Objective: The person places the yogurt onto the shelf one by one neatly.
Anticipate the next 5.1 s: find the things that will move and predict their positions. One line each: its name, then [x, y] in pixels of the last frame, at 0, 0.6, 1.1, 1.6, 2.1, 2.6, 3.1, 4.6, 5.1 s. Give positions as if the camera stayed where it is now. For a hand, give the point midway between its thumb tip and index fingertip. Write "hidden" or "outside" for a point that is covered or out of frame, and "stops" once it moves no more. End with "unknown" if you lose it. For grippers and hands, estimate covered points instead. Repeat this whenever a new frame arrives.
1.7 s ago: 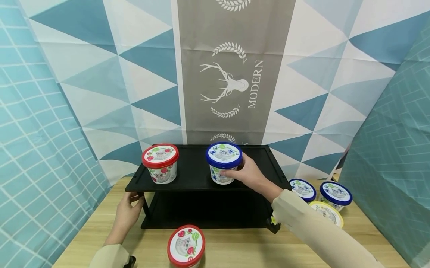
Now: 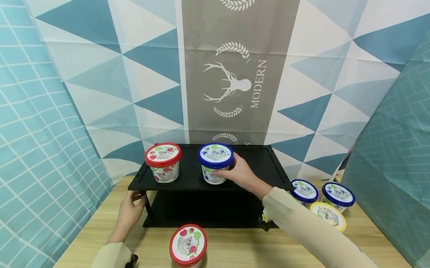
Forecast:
blue-lidded yogurt tub: [215, 163] [210, 163] [207, 161] [202, 162] stops
right hand: [213, 163] [208, 163] [204, 162] [200, 162] [196, 161] [196, 161] [196, 162] [227, 166] [238, 182]

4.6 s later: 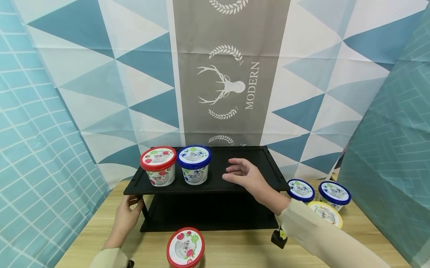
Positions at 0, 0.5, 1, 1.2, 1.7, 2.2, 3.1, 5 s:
right hand: [223, 168] [234, 184] [234, 205] [233, 212] [226, 226] [215, 237] [199, 249] unknown

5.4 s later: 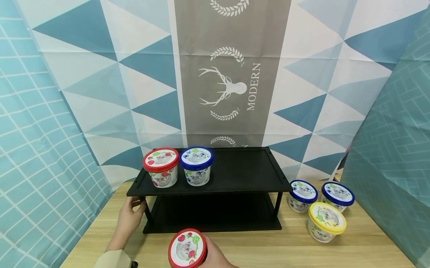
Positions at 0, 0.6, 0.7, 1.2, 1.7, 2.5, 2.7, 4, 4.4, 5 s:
red-lidded yogurt tub: [187, 253] [194, 240] [196, 236] [203, 225] [209, 222] [222, 205] [223, 202] [238, 167] [237, 164] [232, 164]
right hand: [185, 253] [190, 241] [192, 237] [200, 225] [205, 221] [218, 205] [220, 202] [236, 169] [236, 163] [230, 162]

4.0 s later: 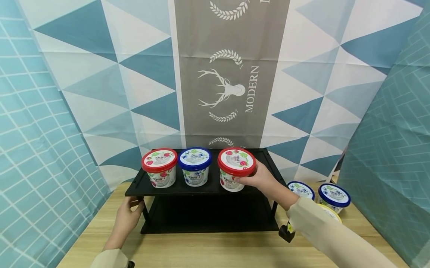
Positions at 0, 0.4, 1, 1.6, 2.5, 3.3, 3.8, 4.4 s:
right hand: [234, 169] [234, 164] [228, 163] [226, 163] [232, 165] [292, 172] [328, 191] [343, 221]

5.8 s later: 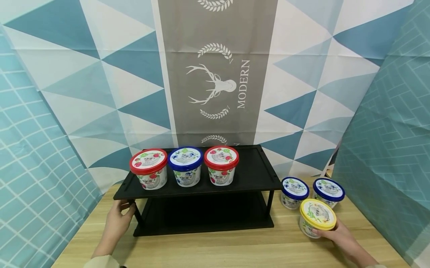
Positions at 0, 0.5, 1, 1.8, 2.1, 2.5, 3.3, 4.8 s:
yellow-lidded yogurt tub: [316, 218] [316, 219] [314, 218] [302, 216] [298, 216] [293, 216] [281, 216] [255, 215]
right hand: [318, 223] [317, 222] [314, 220] [305, 219] [301, 218] [296, 220] [283, 220] [256, 216]

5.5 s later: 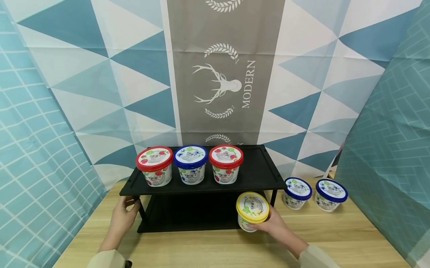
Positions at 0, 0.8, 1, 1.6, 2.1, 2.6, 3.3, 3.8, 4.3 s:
yellow-lidded yogurt tub: [252, 211] [243, 210] [242, 210] [237, 209] [235, 209] [232, 209] [227, 209] [222, 209] [219, 208]
right hand: [249, 213] [241, 213] [240, 213] [235, 211] [232, 211] [229, 211] [225, 210] [220, 210] [217, 209]

